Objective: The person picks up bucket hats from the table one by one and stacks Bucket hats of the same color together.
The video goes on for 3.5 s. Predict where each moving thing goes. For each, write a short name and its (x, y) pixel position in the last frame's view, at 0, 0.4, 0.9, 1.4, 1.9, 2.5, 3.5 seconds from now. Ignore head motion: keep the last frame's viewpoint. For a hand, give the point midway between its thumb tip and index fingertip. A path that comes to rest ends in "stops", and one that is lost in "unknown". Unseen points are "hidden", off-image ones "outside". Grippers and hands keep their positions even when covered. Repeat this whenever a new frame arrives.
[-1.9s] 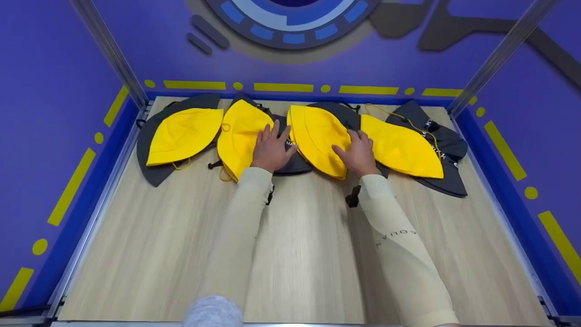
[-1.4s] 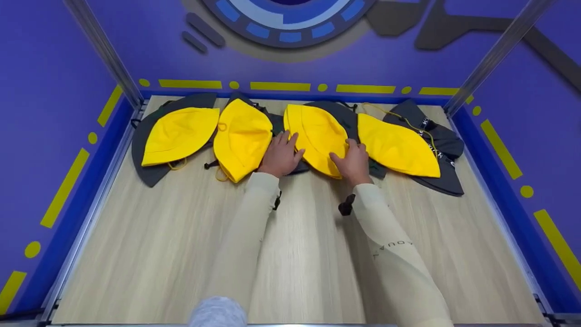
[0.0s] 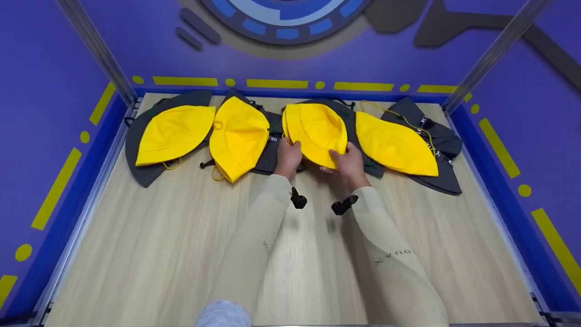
yellow bucket hat: (315, 133) (319, 134) (319, 133) (315, 130) (317, 130) (314, 124) (301, 92)
left hand: (298, 143) (298, 141) (293, 133) (287, 123) (285, 131) (272, 112) (238, 94)
right hand: (336, 149) (339, 144) (345, 146) (354, 148) (358, 148) (364, 141) (368, 114)

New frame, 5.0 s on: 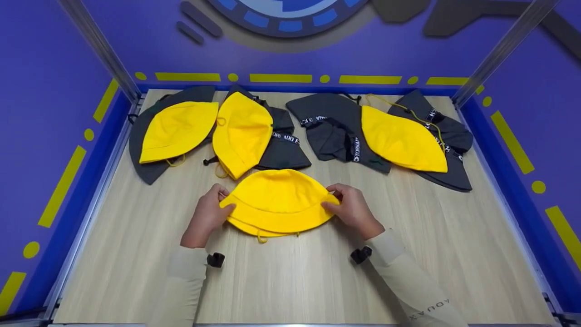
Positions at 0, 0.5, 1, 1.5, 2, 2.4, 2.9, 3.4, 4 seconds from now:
yellow bucket hat: (403, 140) (403, 140) (403, 140) (403, 140) (403, 140) (403, 140) (400, 137) (397, 136) (405, 127)
left hand: (236, 203) (257, 198) (287, 210) (286, 205) stops
right hand: (327, 200) (312, 199) (299, 212) (295, 210) (350, 175) (396, 160) (421, 160) (433, 159) (442, 150)

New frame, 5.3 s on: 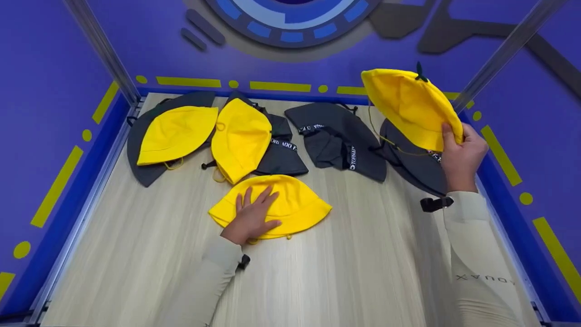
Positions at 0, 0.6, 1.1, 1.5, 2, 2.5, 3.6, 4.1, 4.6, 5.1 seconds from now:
yellow bucket hat: (412, 108) (398, 101) (378, 107) (357, 129) (339, 139) (311, 136) (272, 200) (273, 204) stops
left hand: (283, 210) (284, 211) (286, 184) (285, 129) (289, 146) (262, 146) (238, 197) (238, 204) (238, 199) (238, 194)
right hand: (447, 127) (443, 119) (426, 124) (408, 136) (394, 141) (365, 144) (316, 197) (317, 199) (303, 195) (272, 217)

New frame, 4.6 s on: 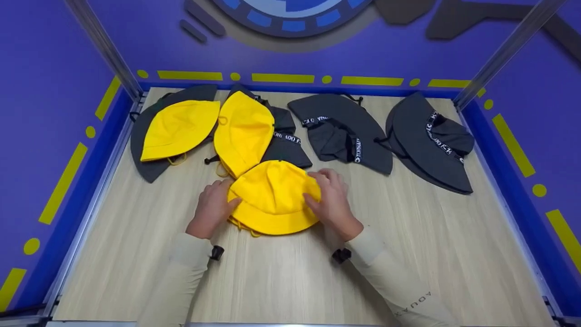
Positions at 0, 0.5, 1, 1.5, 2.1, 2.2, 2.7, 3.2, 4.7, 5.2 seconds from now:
yellow bucket hat: (243, 132) (243, 132) (243, 132) (245, 129) (244, 124) (244, 123) (262, 115) (271, 102) (322, 119) (297, 127)
left hand: (241, 194) (242, 189) (251, 166) (253, 163) (241, 162) (239, 161) (235, 142) (246, 121) (267, 130) (248, 140)
right hand: (307, 189) (276, 212) (275, 215) unknown

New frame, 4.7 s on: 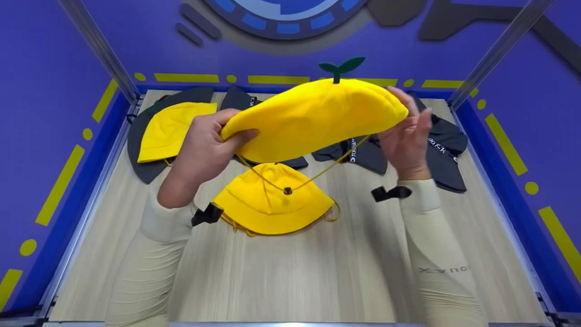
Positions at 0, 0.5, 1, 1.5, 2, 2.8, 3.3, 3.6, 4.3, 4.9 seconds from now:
yellow bucket hat: (313, 118) (291, 127) (274, 172) (271, 190) (273, 194) stops
left hand: (261, 130) (243, 140) (235, 171) (234, 186) (237, 194) (235, 181) (191, 149) (170, 145) (148, 152) (150, 156)
right hand: (398, 104) (350, 136) (322, 175) (316, 190) (316, 194) (271, 206) unknown

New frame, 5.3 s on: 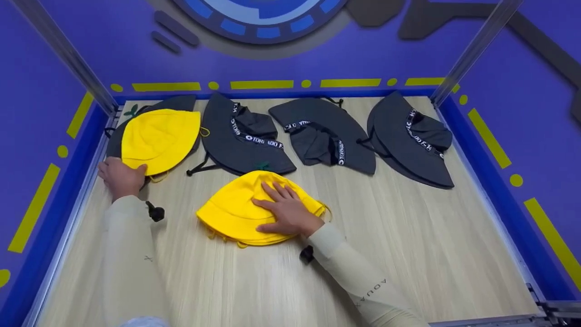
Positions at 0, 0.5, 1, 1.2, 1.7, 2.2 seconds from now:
yellow bucket hat: (161, 141) (165, 135) (190, 113) (204, 101) (239, 84) (268, 93)
left hand: (135, 166) (144, 157) (165, 138) (175, 129) (197, 114) (218, 122)

